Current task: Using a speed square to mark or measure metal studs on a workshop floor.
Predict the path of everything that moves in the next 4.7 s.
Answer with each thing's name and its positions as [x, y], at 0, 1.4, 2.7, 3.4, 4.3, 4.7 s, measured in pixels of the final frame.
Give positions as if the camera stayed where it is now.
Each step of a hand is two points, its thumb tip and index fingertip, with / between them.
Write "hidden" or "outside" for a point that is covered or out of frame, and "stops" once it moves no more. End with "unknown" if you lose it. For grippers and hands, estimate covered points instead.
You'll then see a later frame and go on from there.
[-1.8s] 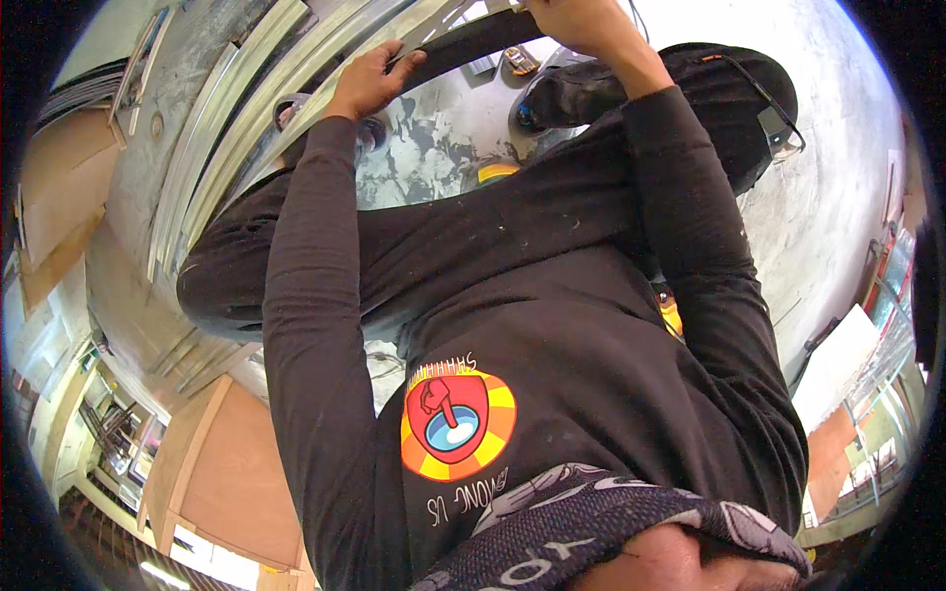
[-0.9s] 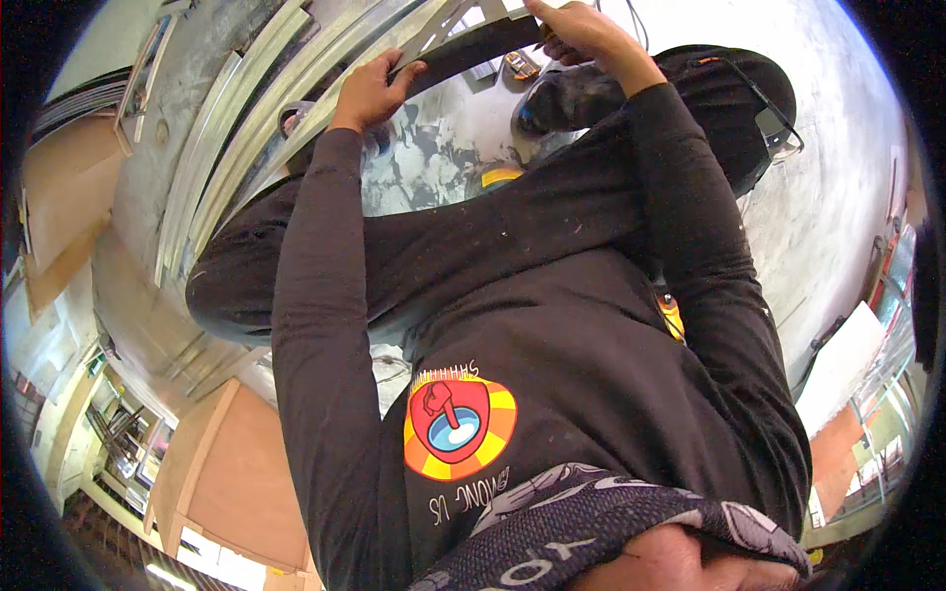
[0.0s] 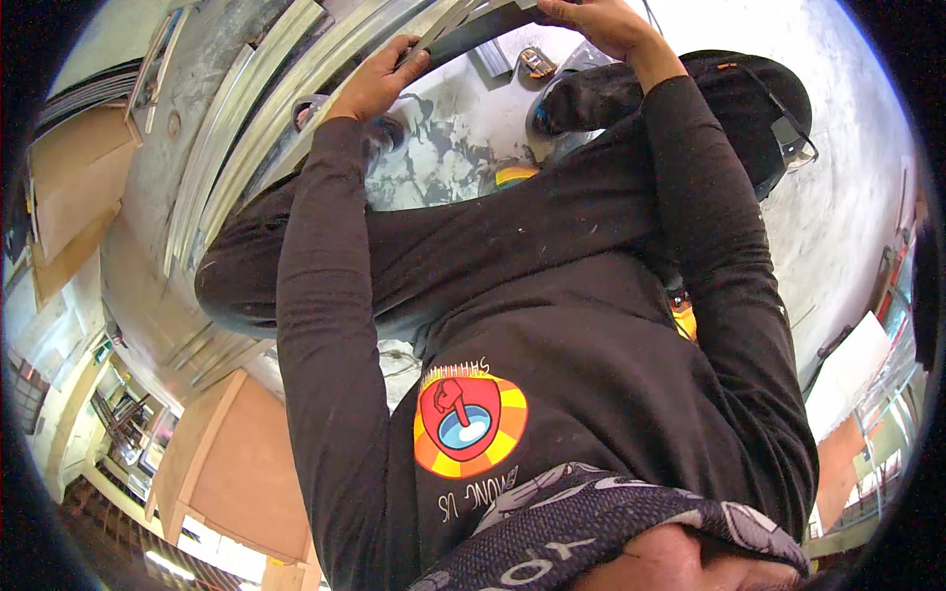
triangular metal speed square: [466, 10] [471, 22] [474, 17] [474, 14] [432, 28] [435, 28]
left hand: [427, 58]/[417, 43] [431, 65]/[426, 44] [444, 67]/[426, 44] [437, 69]/[419, 43] [424, 66]/[412, 58] [424, 66]/[412, 59]
right hand: [536, 0]/outside [539, 4]/[533, 9] [542, 1]/[548, 7] [531, 2]/[546, 26] [540, 21]/[540, 11] [541, 23]/[543, 12]

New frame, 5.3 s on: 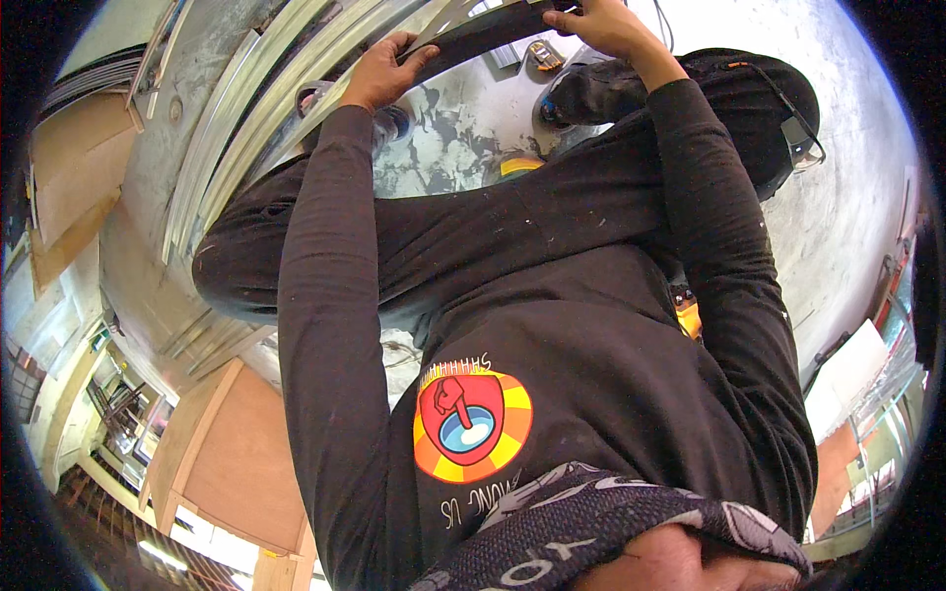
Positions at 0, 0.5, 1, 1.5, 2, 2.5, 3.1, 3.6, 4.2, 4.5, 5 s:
triangular metal speed square: [448, 15] [445, 16] [444, 18] [443, 18] [444, 19] outside outside [295, 5] [340, 3] outside outside
long galvanized metal stud: [460, 43] [457, 44] [457, 46] [456, 47] [457, 48] [452, 36] [317, 39] [311, 17] outside outside hidden
long galvanized metal stud: hidden hidden hidden hidden hidden hidden hidden hidden [366, 16] [329, 58] [319, 42]
left hand: [436, 52]/[423, 44] [433, 51]/[424, 47] [434, 53]/[422, 47] [439, 54]/[424, 47] [440, 55]/[422, 48] [428, 51]/[417, 45] [378, 26]/[388, 27] [269, 10]/[295, 3] [334, 40]/[354, 47] [369, 32]/[367, 41] [414, 14]/outside
right hand: [552, 15]/[553, 5] outside outside outside outside [545, 19]/[545, 1] [551, 7]/outside outside outside outside outside

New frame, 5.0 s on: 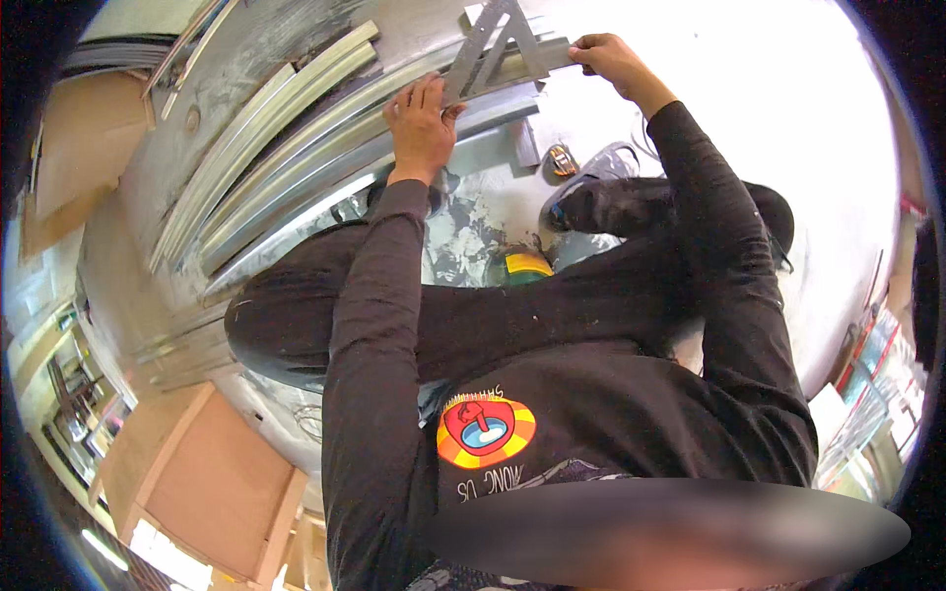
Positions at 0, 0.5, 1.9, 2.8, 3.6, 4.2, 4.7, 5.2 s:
triangular metal speed square: [498, 52] [520, 79] [518, 97] [531, 99] [525, 102] [512, 90] [495, 94] [493, 101]
long galvanized metal stud: [377, 121] [391, 161] [383, 178] [394, 169] [390, 171] [505, 139] stops
yellow pencil: hidden hidden hidden [594, 129] [623, 122] hidden hidden hidden
left hand: [462, 105]/[443, 82] [471, 133]/[481, 100] [497, 145]/[477, 103] [508, 148]/[480, 101] [504, 150]/[477, 108] [480, 129]/[457, 102] [480, 135]/[458, 111] [489, 138]/[461, 111]
right hand: [567, 49]/[567, 54] [584, 87]/[581, 90] [582, 102]/[587, 101] [597, 133]/[600, 123] [612, 129]/[605, 118] [585, 114]/[586, 93] [584, 123]/[589, 106] [586, 127]/[593, 113]

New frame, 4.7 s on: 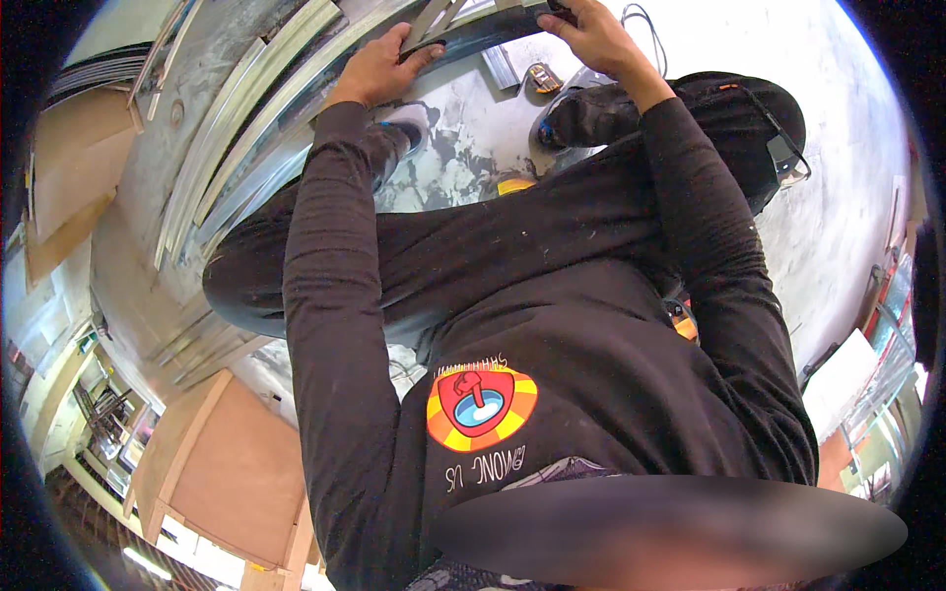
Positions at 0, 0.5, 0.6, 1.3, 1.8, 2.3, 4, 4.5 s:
triangular metal speed square: [451, 15] [449, 21] [450, 21] [472, 23] stops
long galvanized metal stud: [461, 37] [462, 41] [463, 42] [473, 51] [476, 50] [475, 52] [457, 46] [459, 46]
left hand: [440, 53]/[419, 39] [449, 54]/[421, 38] [450, 53]/[421, 39] [456, 61]/[425, 45] [459, 61]/[425, 43] [458, 63]/[425, 44] [432, 61]/[426, 47] [435, 62]/[427, 50]
right hand: [545, 21]/[549, 7] [548, 25]/[554, 13] [548, 25]/[554, 13] [566, 1]/outside [558, 4]/[555, 9] [570, 3]/[562, 3] [546, 16]/[524, 8] [547, 17]/[524, 10]

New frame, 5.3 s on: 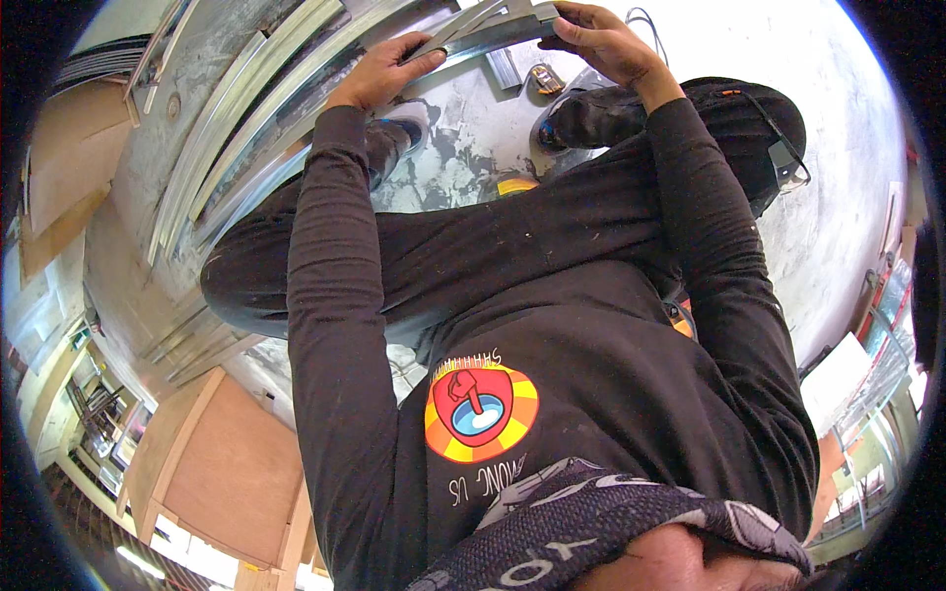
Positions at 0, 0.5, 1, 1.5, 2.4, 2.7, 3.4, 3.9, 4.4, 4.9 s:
triangular metal speed square: [482, 18] [483, 27] [492, 28] [490, 26] [454, 14] stops
yellow pencil: hidden outside [551, 25] hidden hidden hidden hidden hidden hidden hidden
left hand: [441, 59]/[435, 50] [459, 70]/[434, 45] [464, 74]/[441, 46] [464, 72]/[443, 45] [430, 50]/[411, 30] [435, 49]/[410, 34] [443, 54]/[415, 43] stops
right hand: [557, 20]/[533, 10] outside [557, 21]/[554, 14] [560, 25]/[553, 20] [546, 20]/[543, 9] [550, 23]/[548, 5] [551, 26]/[552, 5] [552, 31]/[551, 17] stops

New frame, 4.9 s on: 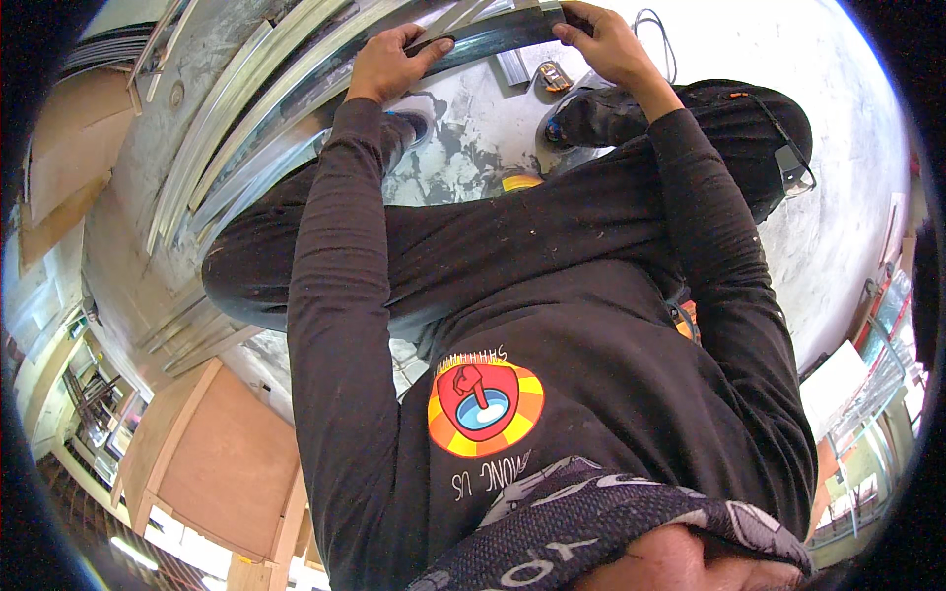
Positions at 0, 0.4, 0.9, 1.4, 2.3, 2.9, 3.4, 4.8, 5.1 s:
triangular metal speed square: [458, 15] [475, 14] [493, 24] [501, 43] [506, 47] [503, 49] [485, 46] [481, 24] [487, 26]
long galvanized metal stud: [467, 40] [470, 45] [478, 62] [483, 82] [486, 86] [484, 88] [468, 88] [455, 57] [460, 58]
yellow pencil: hidden hidden [566, 11] [560, 39] [565, 45] [557, 48] hidden hidden hidden
left hand: [452, 49]/[425, 39] [450, 49]/[427, 46] [461, 65]/[436, 62] [469, 82]/[440, 73] [467, 86]/[438, 75] [466, 86]/[439, 81] [466, 86]/[438, 76] [445, 65]/[425, 51] [447, 64]/[426, 49]
right hand: [562, 28]/[561, 16] [561, 32]/[561, 19] outside/[570, 2] [552, 18]/[569, 41] [556, 21]/[565, 39] [551, 26]/[561, 47] [562, 32]/[563, 62] [544, 42]/[544, 16] [546, 42]/[544, 15]

